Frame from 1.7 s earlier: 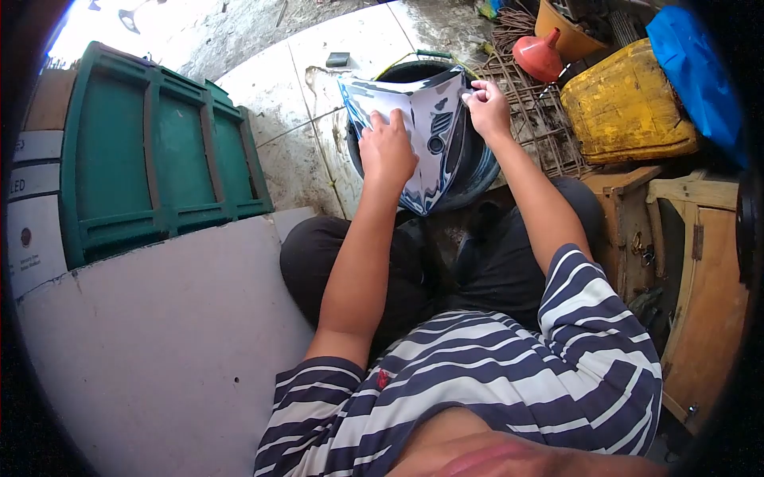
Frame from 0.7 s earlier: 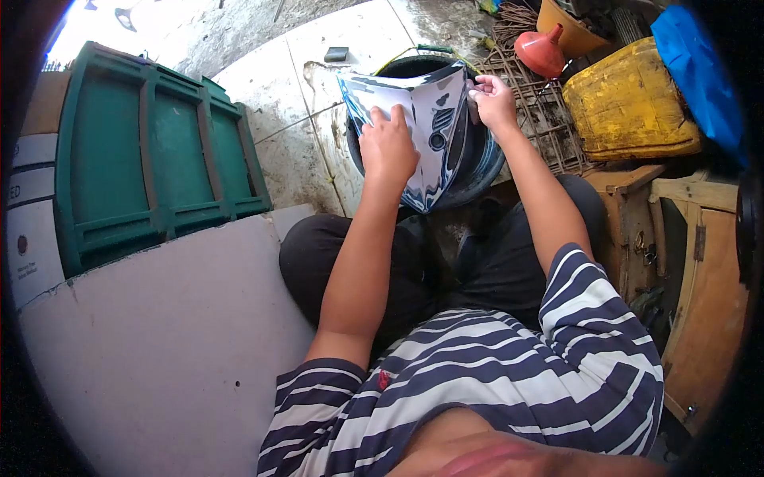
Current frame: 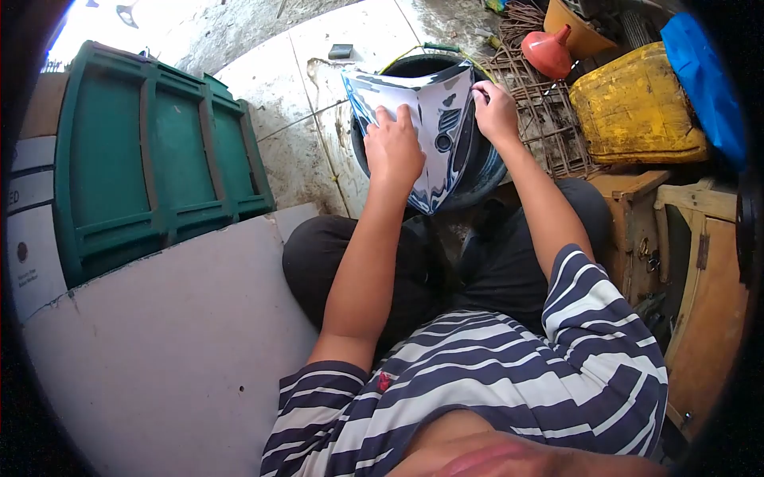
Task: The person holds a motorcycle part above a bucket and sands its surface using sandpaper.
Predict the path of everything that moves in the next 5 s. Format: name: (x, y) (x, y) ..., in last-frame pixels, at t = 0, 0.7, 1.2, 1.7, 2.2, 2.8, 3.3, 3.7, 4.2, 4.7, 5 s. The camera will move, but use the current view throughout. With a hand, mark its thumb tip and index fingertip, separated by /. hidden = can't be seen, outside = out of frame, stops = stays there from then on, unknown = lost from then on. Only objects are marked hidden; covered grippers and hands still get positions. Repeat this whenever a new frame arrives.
right hand: (475, 91)/(476, 88) (477, 88)/(474, 83) (475, 84)/(480, 57) (479, 79)/(482, 55) (475, 84)/(469, 60) (476, 83)/(470, 57) (471, 92)/(484, 65) (471, 95)/(480, 71) (468, 97)/(478, 89) (471, 95)/(475, 97) (473, 94)/(478, 96)

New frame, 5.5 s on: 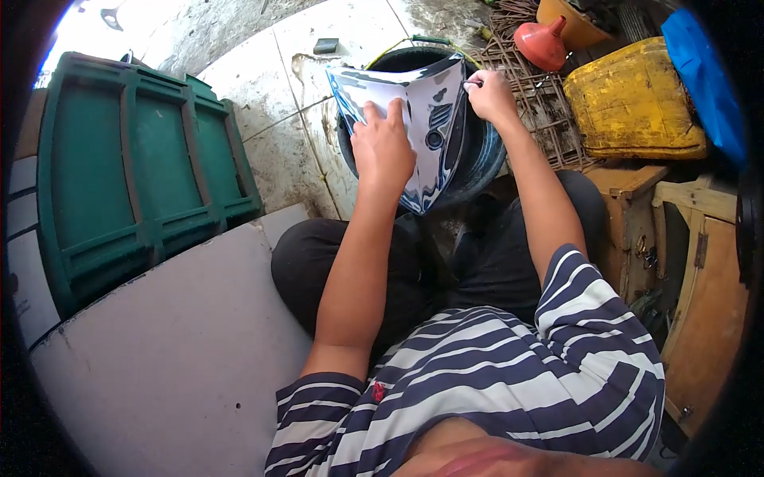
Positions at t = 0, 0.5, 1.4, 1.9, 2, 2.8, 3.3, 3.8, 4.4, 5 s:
grey piece of sandpaper: (473, 85) (471, 80) (467, 83) (467, 86) (470, 83) (438, 92) (455, 80) (429, 95) (426, 93) (429, 81)
left hand: (406, 152)/(394, 102) (405, 151)/(393, 101) (404, 150)/(392, 102) (406, 151)/(393, 102) (405, 151)/(392, 103) (408, 155)/(396, 105) (416, 168)/(393, 102) (421, 170)/(395, 100) stops
right hand: (465, 84)/(470, 86) (464, 81)/(469, 84) (468, 83)/(465, 80) (469, 88)/(464, 83) (470, 86)/(466, 82) (445, 97)/(435, 90) (461, 82)/(451, 72) (442, 98)/(429, 93) (442, 94)/(428, 87) (444, 91)/(426, 81)

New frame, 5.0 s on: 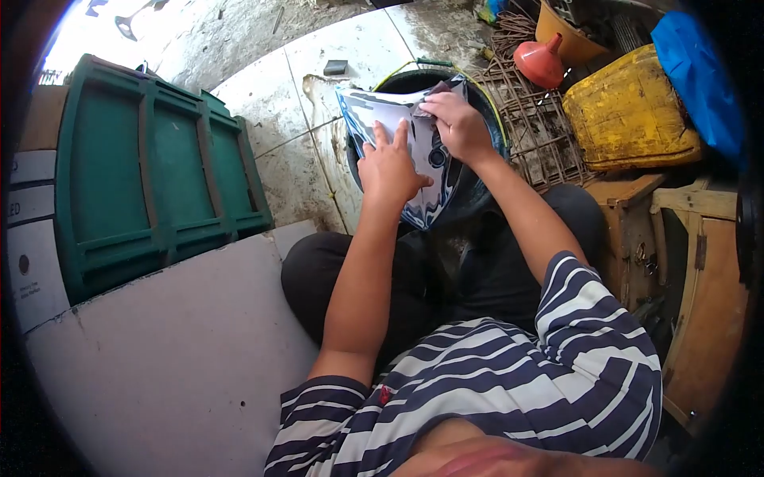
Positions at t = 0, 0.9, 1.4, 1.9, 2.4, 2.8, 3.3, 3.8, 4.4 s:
grey piece of sandpaper: (432, 103) (428, 99) (448, 93) (448, 89) (444, 94) (442, 100) (428, 98) (449, 89) (449, 86)
right hand: (446, 112)/(429, 102) (437, 110)/(424, 99) (453, 101)/(445, 90) (454, 85)/(442, 72) (455, 86)/(454, 79) (446, 98)/(440, 90) (431, 112)/(432, 92) (450, 99)/(447, 80) (443, 96)/(444, 78)

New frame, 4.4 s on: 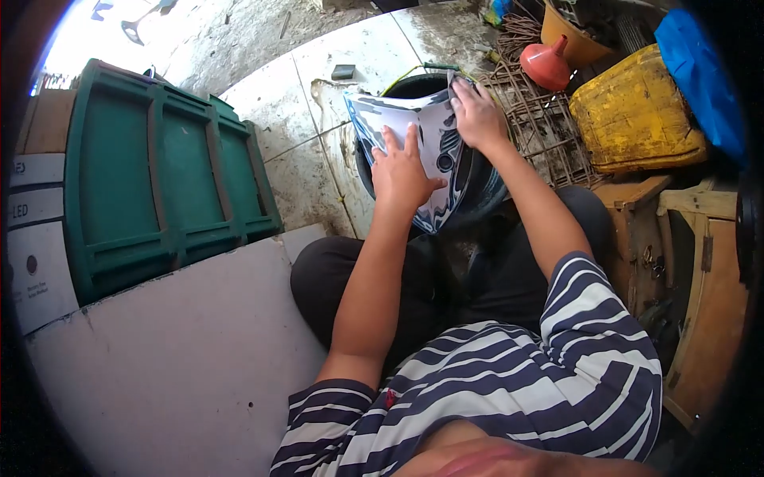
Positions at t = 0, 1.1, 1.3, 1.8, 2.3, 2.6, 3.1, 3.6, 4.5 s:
grey piece of sandpaper: (456, 91) (440, 97) (454, 88) (453, 88) (436, 96) (435, 96) (457, 89) (442, 90) (429, 98)
right hand: (450, 100)/(451, 82) (440, 113)/(441, 90) (446, 104)/(451, 83) (449, 103)/(449, 83) (436, 114)/(431, 91) (437, 113)/(432, 91) (452, 106)/(449, 84) (450, 110)/(444, 88) (441, 115)/(431, 93)

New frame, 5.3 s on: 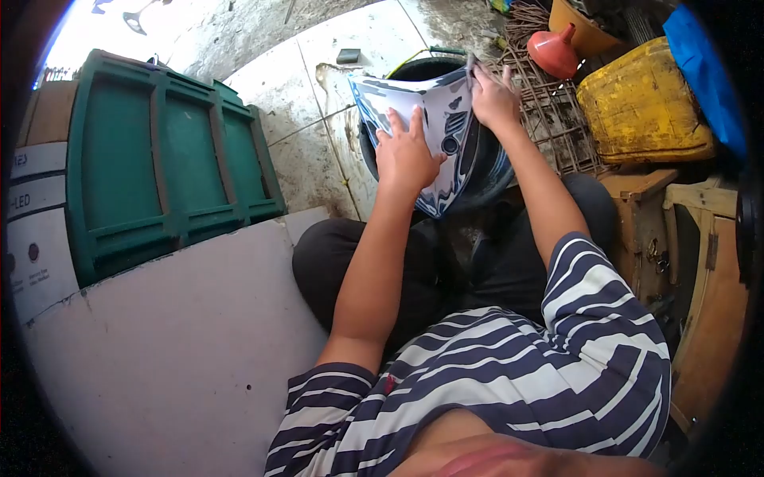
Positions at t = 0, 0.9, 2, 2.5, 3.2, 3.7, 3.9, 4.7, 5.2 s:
grey piece of sandpaper: (475, 70) (431, 80) (456, 77) (438, 88) (458, 96) (467, 89) (461, 92) (463, 84) (465, 85)
left hand: (440, 157)/(412, 108) (429, 149)/(413, 109) stops
right hand: (472, 79)/(473, 65) (442, 95)/(434, 79) (450, 90)/(453, 72) (436, 100)/(443, 83) (449, 90)/(468, 84) (460, 93)/(470, 82) (460, 93)/(468, 88) (442, 105)/(457, 77) (446, 101)/(469, 78)

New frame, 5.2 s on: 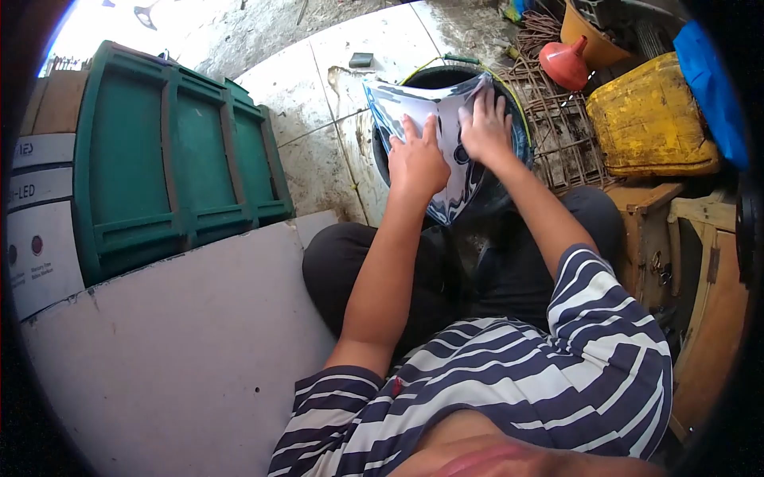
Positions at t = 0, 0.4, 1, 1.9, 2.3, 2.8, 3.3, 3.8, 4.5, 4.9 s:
grey piece of sandpaper: (479, 94) (474, 118) (484, 96) (479, 104) (484, 91) (459, 114) (486, 96) (478, 110) (474, 112) (480, 93)
left hand: (436, 152)/(427, 115) (417, 142)/(408, 118) (419, 141)/(417, 121) stops
right hand: (459, 110)/(483, 87) (438, 144)/(468, 112) (446, 129)/(479, 96) (458, 141)/(466, 113) (449, 121)/(481, 90) (433, 155)/(457, 114) (450, 122)/(486, 96) (437, 144)/(474, 107) (449, 141)/(473, 104) (463, 114)/(480, 89)

